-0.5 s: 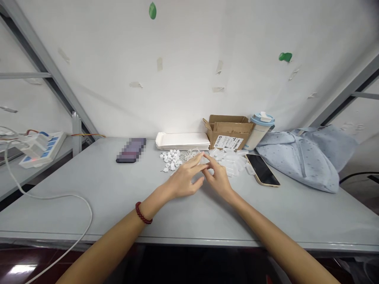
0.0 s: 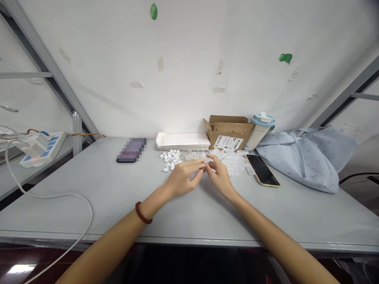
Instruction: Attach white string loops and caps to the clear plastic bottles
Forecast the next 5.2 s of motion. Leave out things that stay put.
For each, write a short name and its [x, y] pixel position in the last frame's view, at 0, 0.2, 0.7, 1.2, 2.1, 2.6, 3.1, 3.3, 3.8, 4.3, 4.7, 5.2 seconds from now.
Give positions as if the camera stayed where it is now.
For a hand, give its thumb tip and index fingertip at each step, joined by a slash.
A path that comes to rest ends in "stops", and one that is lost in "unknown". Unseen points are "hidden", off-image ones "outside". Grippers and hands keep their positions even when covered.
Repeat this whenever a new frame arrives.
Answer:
clear plastic bottle: [204, 161] [201, 162] [198, 168] [192, 179] [189, 181] [189, 182] [188, 183] [187, 183] stops
left hand: [201, 171]/[210, 167] [198, 164]/[203, 157] [199, 174]/[203, 161] [191, 186]/[196, 175] [187, 189]/[190, 179] [179, 183]/[171, 169] [176, 195]/[173, 177] [176, 193]/[172, 177] [173, 191]/[171, 175] [174, 191]/[170, 174] [179, 160]/[173, 161] [187, 165]/[192, 167]
right hand: [204, 164]/[204, 156] [204, 161]/[202, 158] [202, 165]/[197, 164] [197, 175]/[195, 174] [194, 184]/[191, 178] [194, 182]/[190, 178] [187, 193]/[188, 177] [186, 191]/[186, 176] [183, 189]/[185, 175] [184, 190]/[185, 175] [186, 185]/[190, 170] [217, 163]/[214, 159]

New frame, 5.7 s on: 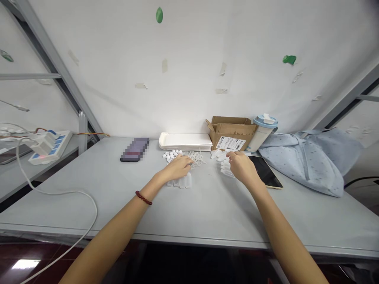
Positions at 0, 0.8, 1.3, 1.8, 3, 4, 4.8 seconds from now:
clear plastic bottle: hidden [214, 155] [213, 157] [214, 159] [212, 159] [198, 162] [207, 158]
left hand: [188, 165]/[195, 168] [184, 158]/[193, 152] [183, 159]/[192, 153] [183, 156]/[190, 151] [184, 155]/[191, 149] [187, 159]/[196, 158] [180, 154]/[187, 152]
right hand: [233, 160]/[227, 157] [221, 159]/[214, 155] [220, 159]/[214, 153] [219, 159]/[215, 155] [218, 161]/[212, 157] [201, 165]/[195, 161] [205, 160]/[201, 156]

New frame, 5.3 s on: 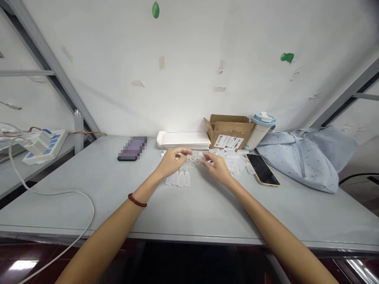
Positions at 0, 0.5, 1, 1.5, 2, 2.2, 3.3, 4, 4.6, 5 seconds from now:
clear plastic bottle: [203, 158] [200, 159] [200, 159] [201, 159] [198, 160] [198, 160] [196, 170] [192, 178] stops
left hand: [187, 157]/[193, 154] [189, 158]/[195, 155] [189, 158]/[195, 155] [188, 159]/[195, 155] [197, 159]/[196, 156] [197, 159]/[197, 160] [197, 176]/[201, 166] [194, 186]/[194, 177] [195, 186]/[195, 177] [193, 166]/[192, 168]
right hand: [202, 160]/[200, 155] [201, 163]/[198, 155] [202, 164]/[199, 154] [202, 163]/[200, 151] [200, 166]/[196, 156] [200, 167]/[196, 157] [199, 166]/[196, 166] [197, 176]/[194, 173] [197, 177]/[194, 172] [210, 166]/[208, 162]

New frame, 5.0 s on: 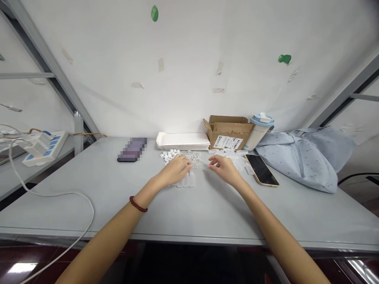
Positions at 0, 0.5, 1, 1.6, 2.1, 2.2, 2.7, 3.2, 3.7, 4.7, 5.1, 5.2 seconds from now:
clear plastic bottle: hidden [222, 168] [222, 168] [221, 168] [217, 165] [214, 162] [212, 159] [209, 158] [202, 164] stops
white string loop: hidden hidden hidden [193, 154] [194, 149] [197, 151] [200, 157] [200, 156] [197, 160] [199, 158] [204, 153] [203, 154]
left hand: [192, 166]/[192, 169] [192, 165]/[196, 169] [196, 165]/[195, 172] [193, 157]/[197, 160] [190, 150]/[197, 152] [190, 150]/[198, 154] [187, 147]/[202, 158] [188, 147]/[202, 158] [200, 163]/[200, 164] [199, 164]/[200, 161] [205, 173]/[208, 160] [205, 173]/[208, 161]
right hand: [209, 167]/[207, 163] [223, 172]/[222, 167] [225, 174]/[224, 169] [225, 172]/[221, 167] [215, 167]/[213, 163] [213, 164]/[210, 159] [210, 161]/[207, 152] [209, 161]/[205, 155] [202, 167]/[198, 163] [199, 167]/[200, 162] [206, 161]/[203, 158] [206, 161]/[202, 159]

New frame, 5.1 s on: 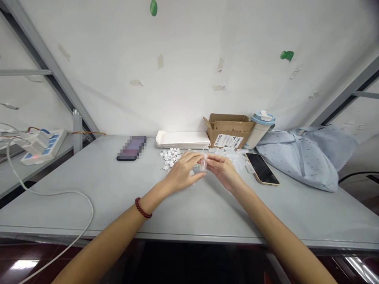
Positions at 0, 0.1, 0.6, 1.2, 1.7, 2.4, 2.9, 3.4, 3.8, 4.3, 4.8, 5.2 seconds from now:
clear plastic bottle: [204, 163] [203, 163] [201, 167] [199, 177] stops
clear plastic bottle: hidden hidden hidden hidden hidden hidden [222, 162] [222, 164] [221, 165] [220, 167] [210, 164] [202, 166]
white string loop: hidden hidden hidden hidden hidden hidden hidden [186, 155] [187, 148] [185, 151] [191, 152] [198, 159]
left hand: [205, 172]/[208, 159] [205, 172]/[208, 159] [203, 175]/[206, 161] [200, 187]/[202, 173] [200, 188]/[200, 174] [195, 166]/[194, 160] [188, 161]/[190, 165] [186, 155]/[189, 160] [187, 154]/[188, 154] [181, 155]/[186, 155] [193, 158]/[192, 157] [199, 164]/[198, 162]
right hand: [206, 160]/[202, 157] [206, 160]/[202, 158] [203, 163]/[198, 163] [205, 169]/[201, 174] [203, 172]/[200, 177] [204, 170]/[202, 174] [222, 163]/[218, 162] [226, 167]/[222, 163] [226, 169]/[221, 164] [225, 170]/[220, 166] [207, 166]/[207, 163] [201, 169]/[200, 162]

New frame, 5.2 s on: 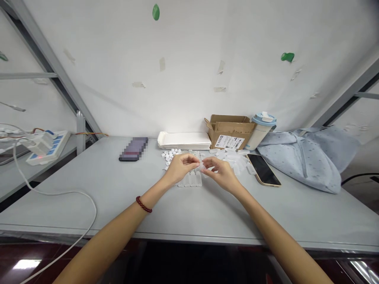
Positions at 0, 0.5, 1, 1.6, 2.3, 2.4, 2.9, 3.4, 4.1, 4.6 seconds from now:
clear plastic bottle: [203, 167] [203, 167] [203, 165] [207, 165] [206, 173] [206, 173] [205, 178] stops
left hand: [200, 165]/[199, 163] [201, 165]/[199, 163] [199, 165]/[202, 166] [207, 174]/[210, 160] [206, 180]/[207, 166] [205, 181]/[207, 167] [205, 184]/[206, 170] [205, 187]/[205, 174] [200, 169]/[201, 164] [181, 160]/[191, 156]
right hand: [202, 170]/[202, 163] [201, 169]/[201, 165] [203, 167]/[203, 163] [204, 163]/[206, 161] [205, 167]/[205, 170] [206, 169]/[205, 172] [206, 173]/[204, 175] [206, 173]/[202, 174] [211, 168]/[208, 170] [228, 160]/[225, 157]

